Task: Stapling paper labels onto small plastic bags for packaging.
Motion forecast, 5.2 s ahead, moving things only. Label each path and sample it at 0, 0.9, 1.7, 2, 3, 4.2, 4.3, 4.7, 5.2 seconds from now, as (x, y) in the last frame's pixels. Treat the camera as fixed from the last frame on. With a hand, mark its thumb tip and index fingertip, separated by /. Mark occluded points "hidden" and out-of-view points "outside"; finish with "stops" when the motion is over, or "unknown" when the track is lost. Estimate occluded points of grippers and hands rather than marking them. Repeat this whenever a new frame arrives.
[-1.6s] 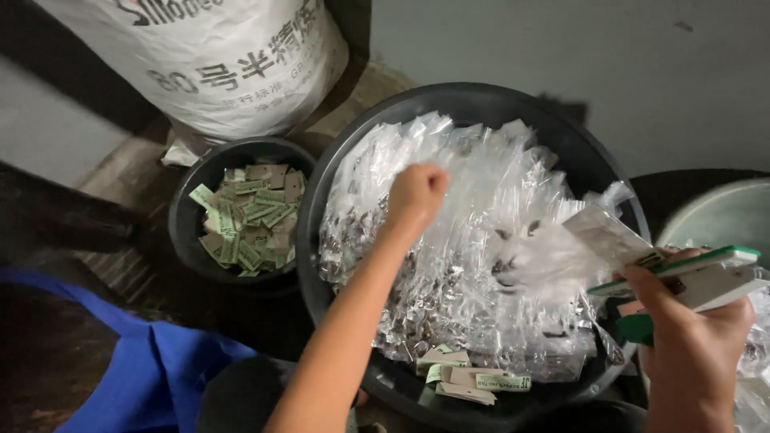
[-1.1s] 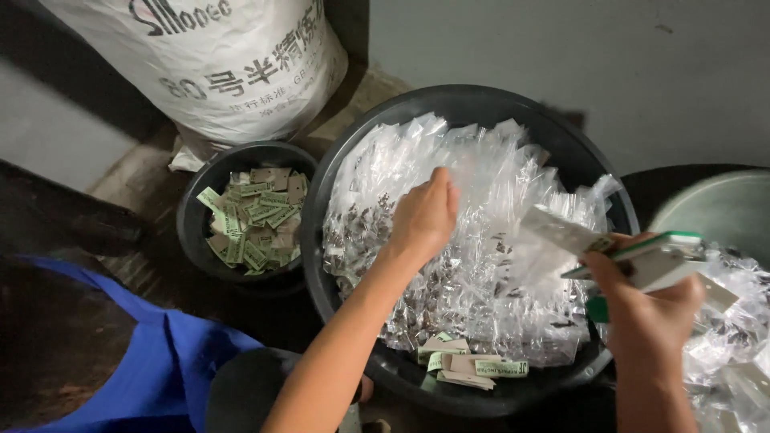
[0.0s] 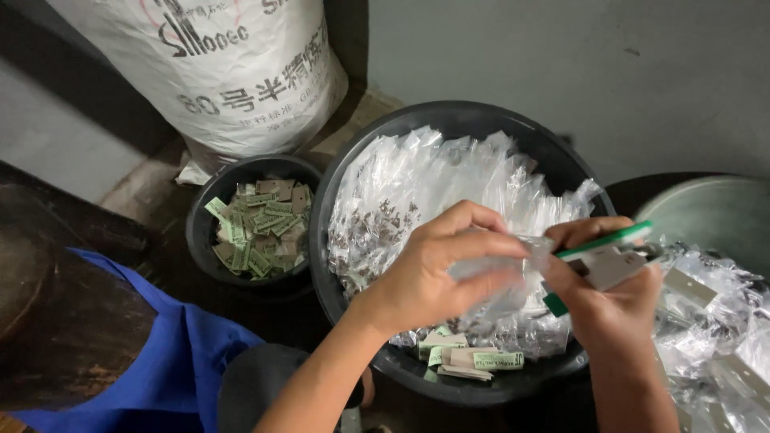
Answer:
green and white stapler: (602, 261) (572, 222) (568, 271) (568, 270) (549, 294) hidden hidden outside (702, 322)
small clear bags with paper label: (511, 267) (499, 263) (500, 272) (498, 265) (484, 275) outside outside outside hidden
left hand: (515, 288)/(528, 257) (500, 271)/(484, 265) (494, 273)/(467, 258) (494, 281)/(465, 251) (487, 301)/(448, 192) (449, 336)/(451, 324) (446, 342)/(452, 328) (437, 339)/(445, 324) (477, 370)/(491, 354)
right hand: (544, 263)/(577, 242) (554, 198)/(553, 219) (529, 277)/(537, 267) (521, 272)/(542, 280) (514, 285)/(527, 278) unknown

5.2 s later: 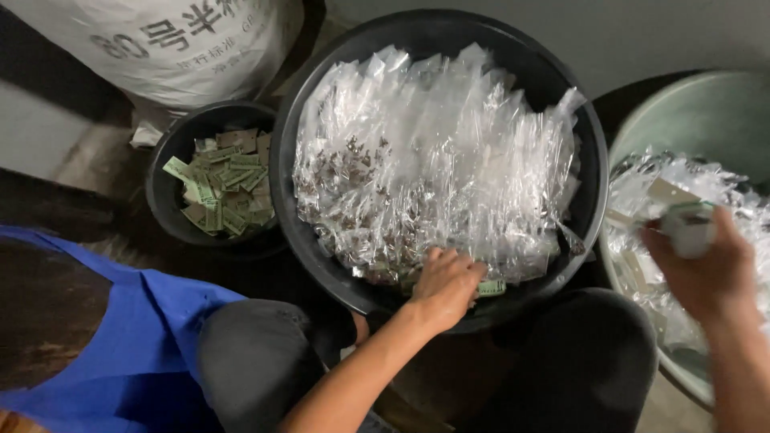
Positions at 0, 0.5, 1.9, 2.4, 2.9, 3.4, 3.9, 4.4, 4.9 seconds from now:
green and white stapler: (688, 229) (549, 190) (583, 215) (635, 206) (619, 206) (638, 185) (566, 186) (723, 190) (703, 192)
small clear bags with green paper label: (487, 287) (495, 222) (511, 200) (537, 205) (510, 209) (488, 205) (511, 235) (618, 178) (616, 167)
left hand: (464, 300)/(478, 283) (484, 216)/(491, 220) (504, 157)/(499, 176) (526, 219)/(539, 203) (498, 230)/(535, 228) (484, 216)/(487, 194) (524, 235)/(513, 226) (545, 134)/(548, 133) (488, 164)/(468, 169)
right hand: (643, 236)/(681, 227) (524, 219)/(534, 201) (529, 202)/(562, 193) (564, 209)/(608, 185) (550, 213)/(585, 192) (652, 157)/(664, 127) (566, 148)/(543, 186) (665, 177)/(696, 173) (650, 168)/(677, 177)

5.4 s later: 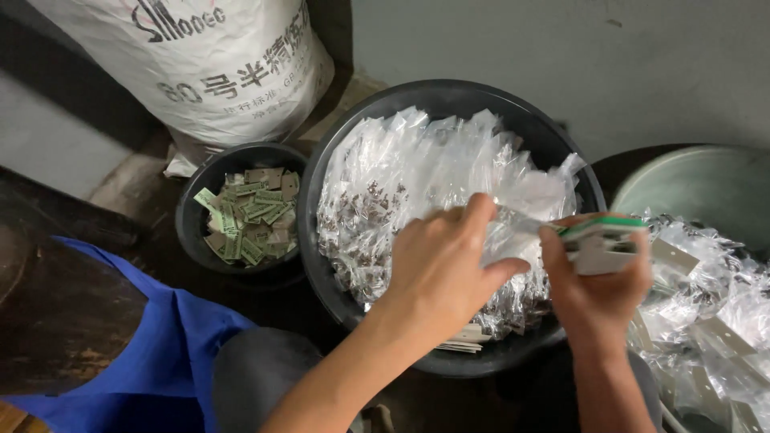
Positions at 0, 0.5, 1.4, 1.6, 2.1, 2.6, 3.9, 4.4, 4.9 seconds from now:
green and white stapler: (604, 244) (655, 257) (564, 254) (602, 269) (722, 280) (693, 289) (592, 249) (588, 238) (551, 206)
small clear bags with green paper label: (523, 223) (549, 254) (516, 286) (532, 270) (691, 220) (590, 236) (498, 265) (477, 249) (496, 260)
left hand: (519, 267)/(490, 222) (554, 289)/(552, 249) (506, 292)/(509, 281) (520, 270)/(521, 254) (538, 216)/(514, 223) (530, 218)/(507, 197) (502, 296)/(521, 258) (490, 253)/(478, 240) (512, 269)/(494, 243)
right hand: (547, 229)/(583, 223) (585, 255)/(618, 240) (548, 239)/(544, 243) (562, 279)/(573, 261) (703, 254)/(759, 268) (631, 267)/(680, 274) (538, 256)/(561, 237) (541, 235)/(563, 222) (542, 170)/(536, 213)

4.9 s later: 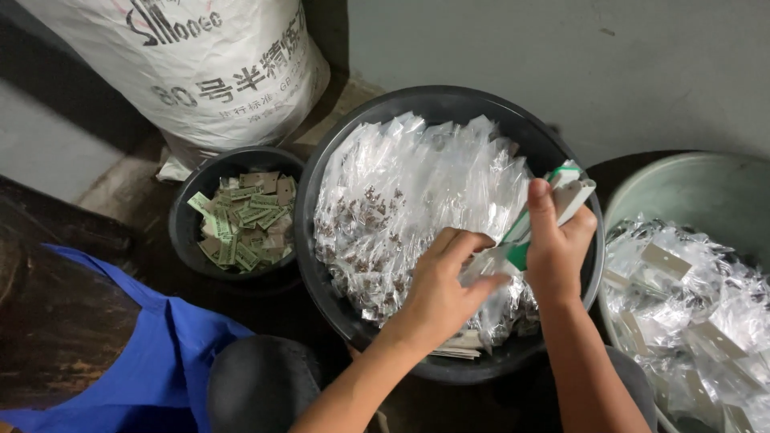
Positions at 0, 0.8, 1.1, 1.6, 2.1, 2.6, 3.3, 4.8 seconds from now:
green and white stapler: (547, 214) (542, 223) (531, 224) (550, 259) (535, 267) (534, 258) (540, 269) hidden
small clear bags with green paper label: (493, 267) (494, 270) (490, 266) (488, 249) (480, 255) (480, 256) (504, 274) hidden
left hand: (509, 277)/(491, 250) (502, 262)/(490, 262) (491, 268)/(481, 267) (477, 245)/(458, 236) (513, 295)/(443, 213) (465, 263)/(464, 235) (501, 293)/(528, 210) (443, 352)/(449, 330)
right hand: (538, 178)/(532, 220) (540, 198)/(530, 223) (517, 199)/(515, 230) (510, 269)/(527, 255) (508, 264)/(523, 260) (513, 260)/(523, 252) (524, 278)/(532, 258) (720, 322)/(718, 360)

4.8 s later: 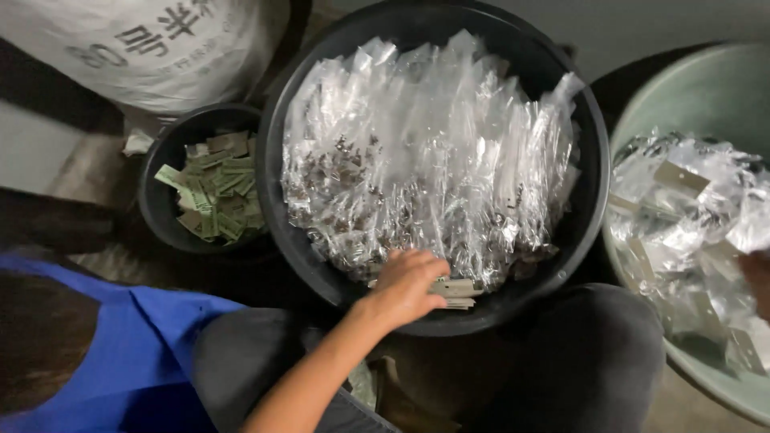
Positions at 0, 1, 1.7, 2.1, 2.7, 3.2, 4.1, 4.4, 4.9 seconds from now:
green and white stapler: hidden (617, 156) (536, 169) (588, 177) (659, 154) (541, 164) (521, 179) (529, 181) (525, 187)
small clear bags with green paper label: (421, 286) (555, 134) (471, 176) (452, 191) (473, 196) (482, 217) (487, 231) (484, 227) (477, 225)
left hand: (442, 305)/(447, 282) (448, 189)/(421, 187) (460, 168)/(450, 170) (474, 200)/(480, 175) (477, 203)/(473, 180) (493, 210)/(486, 205) (503, 238)/(485, 232) (501, 239)/(484, 233) (490, 237)/(477, 230)
right hand: (743, 241)/(737, 280) (582, 144)/(595, 139) (480, 177)/(503, 164) (500, 192)/(539, 166) (634, 114)/(632, 126) (525, 131)/(524, 156) (505, 142)/(508, 183) (522, 146)/(515, 183) (526, 149)/(515, 180)

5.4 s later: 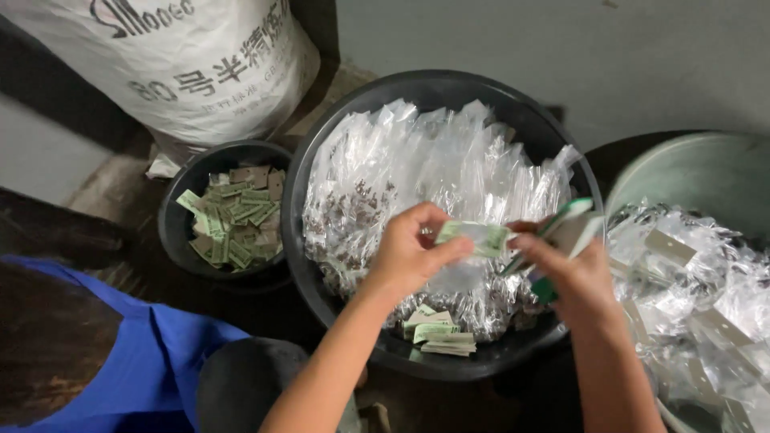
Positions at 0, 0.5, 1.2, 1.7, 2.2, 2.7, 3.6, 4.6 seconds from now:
green and white stapler: (561, 241) (701, 251) (688, 254) (654, 264) (626, 247) (669, 269) (554, 226) (612, 232)
small clear bags with green paper label: (474, 242) (622, 204) (603, 215) (563, 239) (519, 223) (550, 266) (495, 271) (501, 244)
left hand: (468, 246)/(454, 238) (488, 220)/(478, 238) (469, 234)/(464, 228) (466, 219)/(457, 208) (515, 267)/(478, 201) (517, 305)/(530, 263) (503, 276)/(499, 266) (486, 251)/(476, 246)
right hand: (526, 240)/(535, 229) (652, 224)/(677, 228) (636, 232)/(667, 237) (597, 252)/(614, 247) (558, 234)/(589, 231) (580, 266)/(627, 249) (545, 192)/(532, 225) (588, 216)/(600, 211)

